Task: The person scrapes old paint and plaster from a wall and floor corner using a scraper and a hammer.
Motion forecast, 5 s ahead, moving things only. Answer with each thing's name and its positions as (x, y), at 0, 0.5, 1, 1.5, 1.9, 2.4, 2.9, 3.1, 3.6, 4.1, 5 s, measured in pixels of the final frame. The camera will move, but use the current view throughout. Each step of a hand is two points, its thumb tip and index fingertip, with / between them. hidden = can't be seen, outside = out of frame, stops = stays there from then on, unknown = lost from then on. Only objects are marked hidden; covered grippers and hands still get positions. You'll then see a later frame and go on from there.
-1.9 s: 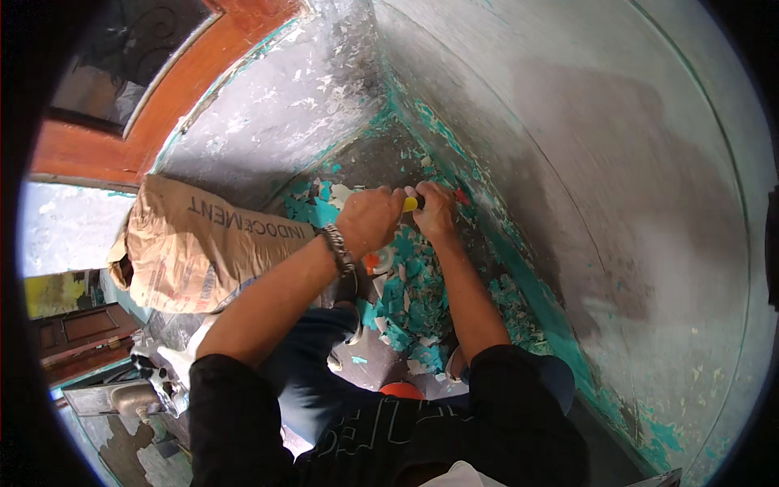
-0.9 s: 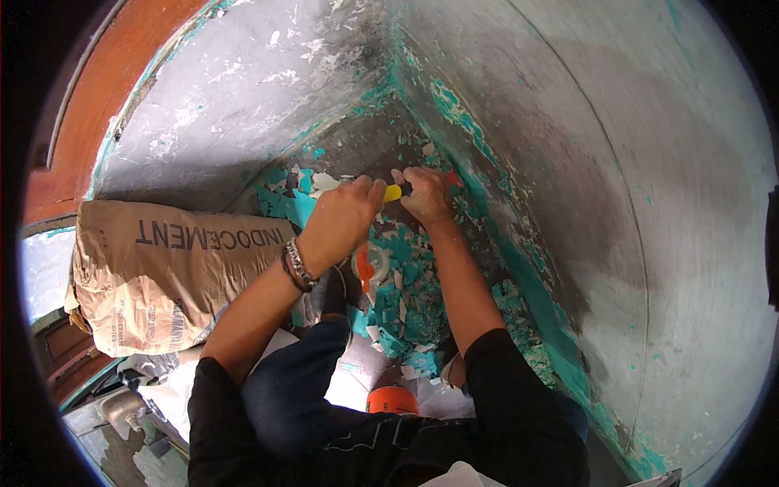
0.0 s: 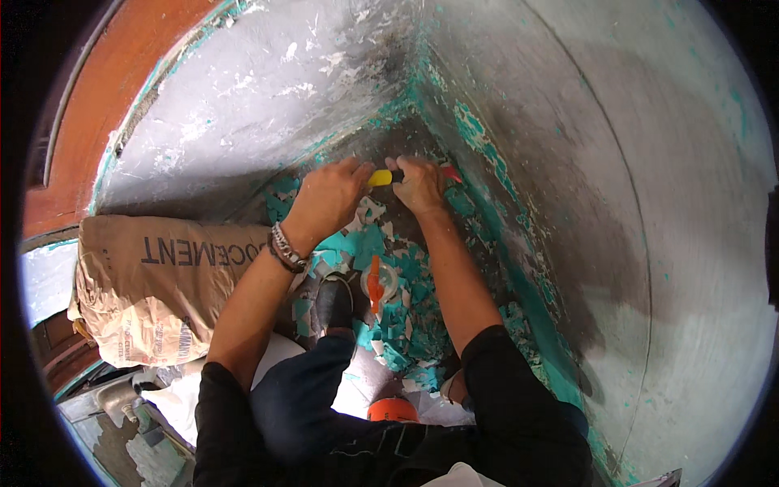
long scraper with red head and black-and-yellow handle: (399, 175) (412, 181) (417, 209) (450, 255) (454, 251) (449, 240) (466, 275) (464, 301) (459, 283) (461, 280) (434, 239)
left hand: (361, 190)/(370, 168) (366, 201)/(375, 172) (380, 231)/(386, 205) (405, 288)/(417, 261) (411, 285)/(426, 255) (404, 277)/(423, 244) (410, 322)/(433, 282) (382, 369)/(419, 325) (368, 359)/(406, 310) (378, 354)/(416, 307) (378, 296)/(395, 256)
right hand: (394, 171)/(401, 169) (403, 180)/(407, 172) (407, 204)/(418, 204) (439, 232)/(460, 242) (441, 237)/(458, 245) (438, 216)/(454, 232) (451, 230)/(470, 252) (455, 238)/(481, 269) (447, 223)/(475, 256) (444, 225)/(475, 254) (424, 190)/(452, 217)

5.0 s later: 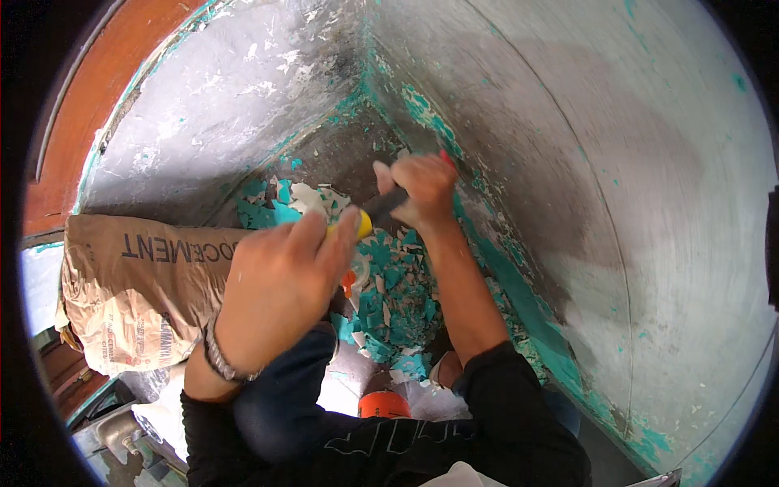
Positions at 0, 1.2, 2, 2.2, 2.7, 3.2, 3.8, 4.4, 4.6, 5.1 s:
long scraper with red head and black-and-yellow handle: (389, 202) (391, 229) (403, 233) (398, 226) (425, 245) (397, 180) (397, 216) (396, 204) (378, 190) (384, 192)
left hand: (339, 256)/(350, 212) (353, 299)/(367, 238) (354, 294)/(355, 266) (350, 289)/(350, 251) (410, 324)/(402, 273) (381, 237)/(375, 194) (367, 294)/(369, 236) (365, 286)/(368, 230) (346, 260)/(351, 208) (359, 264)/(356, 213)
right hand: (378, 164)/(407, 185) (385, 184)/(404, 194) (426, 210)/(442, 192) (396, 188)/(414, 192) (408, 196)/(435, 211) (375, 145)/(397, 156) (386, 171)/(410, 186) (382, 159)/(406, 174) (369, 147)/(390, 159) (376, 153)/(397, 164)

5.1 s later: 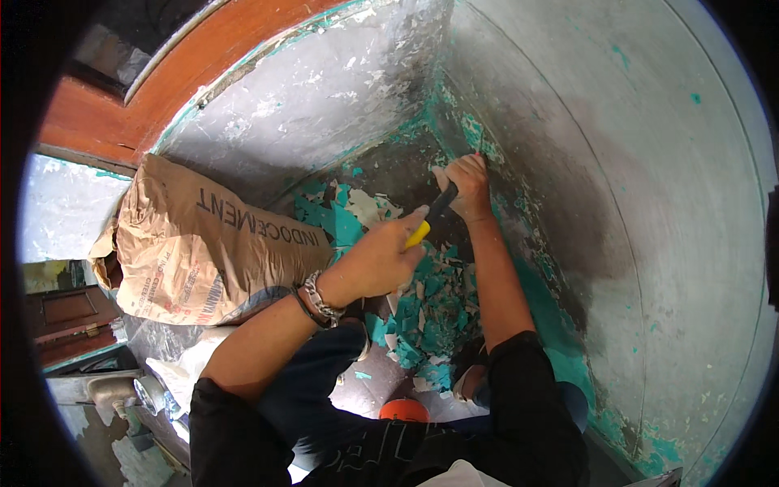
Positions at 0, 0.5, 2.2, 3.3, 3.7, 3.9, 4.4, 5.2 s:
long scraper with red head and black-and-yellow handle: (443, 201) (448, 184) (501, 273) (500, 269) (501, 275) (480, 233) (482, 297) (598, 301)
left hand: (420, 253)/(420, 214) (423, 222)/(430, 192) (473, 327)/(483, 281) (475, 318)/(487, 273) (474, 327)/(486, 282) (472, 266)/(471, 247) (479, 342)/(463, 314) (404, 229)/(405, 161)
right hand: (437, 170)/(453, 181) (440, 161)/(456, 171) (487, 235)/(505, 253) (485, 226)/(501, 244) (487, 231)/(502, 249) (470, 216)/(480, 216) (487, 310)/(475, 299) (606, 350)/(618, 330)

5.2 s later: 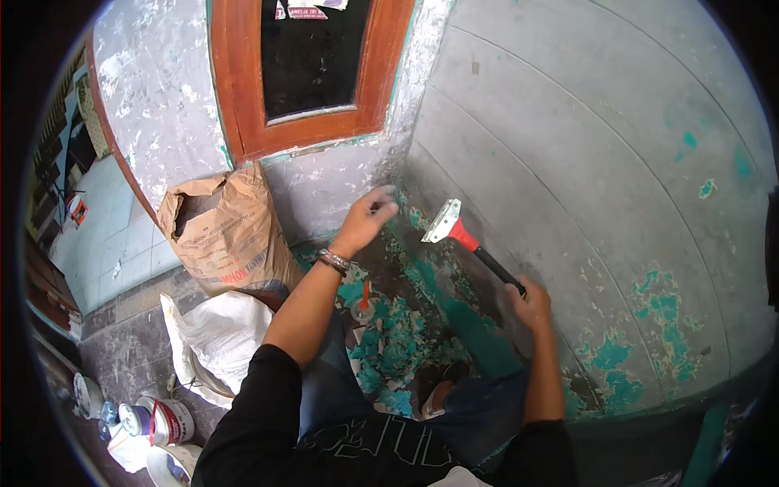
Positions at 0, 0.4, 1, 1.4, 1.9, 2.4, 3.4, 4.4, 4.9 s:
long scraper with red head and black-and-yellow handle: (489, 261) (483, 266) (483, 279) (487, 277) (504, 257) (497, 272) (487, 295) (427, 283) (429, 289)
left hand: (394, 203)/(394, 187) (421, 257)/(430, 199) (416, 265)/(441, 216) (421, 261)/(445, 225) (433, 263)/(441, 248) (418, 201)/(450, 213) (430, 290)/(439, 281) (433, 328)/(440, 316) (438, 329)/(441, 319)
right hand: (505, 286)/(513, 282) (497, 284)/(506, 282) (501, 298)/(509, 294) (504, 297)/(511, 296) (517, 289)/(520, 291) (508, 303)/(509, 298) (493, 320)/(492, 308) (429, 282)/(426, 286) (433, 288)/(428, 290)

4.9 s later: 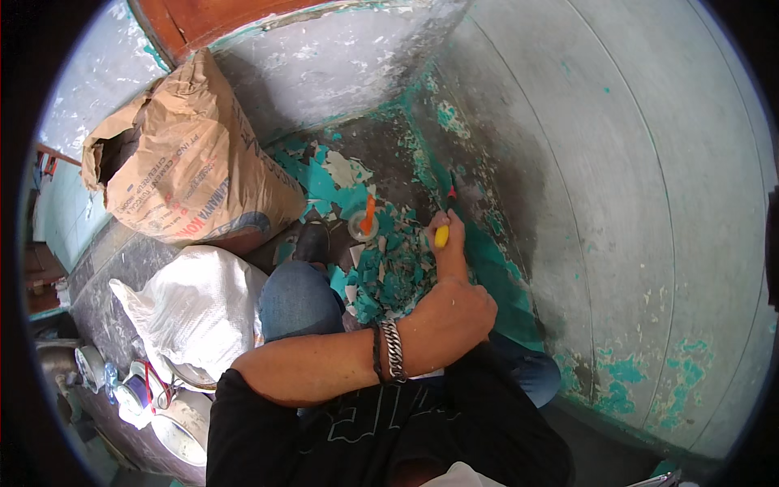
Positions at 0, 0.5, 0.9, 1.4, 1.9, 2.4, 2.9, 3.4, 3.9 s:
long scraper with red head and black-and-yellow handle: (447, 209) (507, 290) (491, 279) (489, 292) (494, 273) (493, 264) (437, 292) (433, 243) (423, 241)
left hand: (468, 321)/(474, 308) (460, 353)/(467, 339) (437, 338)/(440, 329) (467, 361)/(489, 326) (487, 322)/(499, 292) (486, 302)/(504, 278) (484, 285)/(518, 266) (309, 295)/(286, 248) (336, 285)/(305, 222)
right hand: (451, 209)/(445, 213) (500, 319)/(515, 295) (485, 299)/(490, 284) (483, 296)/(475, 296) (495, 281)/(484, 282) (491, 269)/(474, 268) (434, 285)/(431, 279) (435, 260)/(438, 244) (419, 267)/(424, 250)

